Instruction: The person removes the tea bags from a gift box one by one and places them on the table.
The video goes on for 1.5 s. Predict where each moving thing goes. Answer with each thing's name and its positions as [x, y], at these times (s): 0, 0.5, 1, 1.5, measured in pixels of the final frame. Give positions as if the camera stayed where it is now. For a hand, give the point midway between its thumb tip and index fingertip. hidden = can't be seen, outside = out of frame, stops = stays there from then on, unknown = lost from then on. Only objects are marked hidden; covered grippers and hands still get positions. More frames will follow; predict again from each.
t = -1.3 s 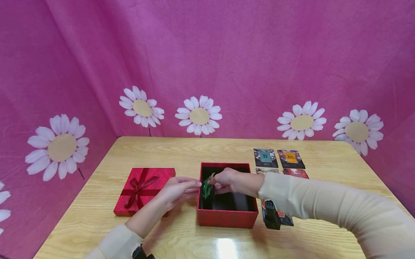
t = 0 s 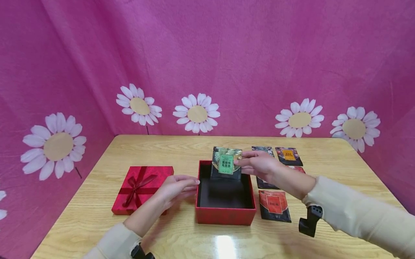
dark tea bag packet with green label: [226, 165] [245, 158] [268, 164] [286, 176]
right hand: [239, 156] [258, 152] [279, 159] [293, 170]

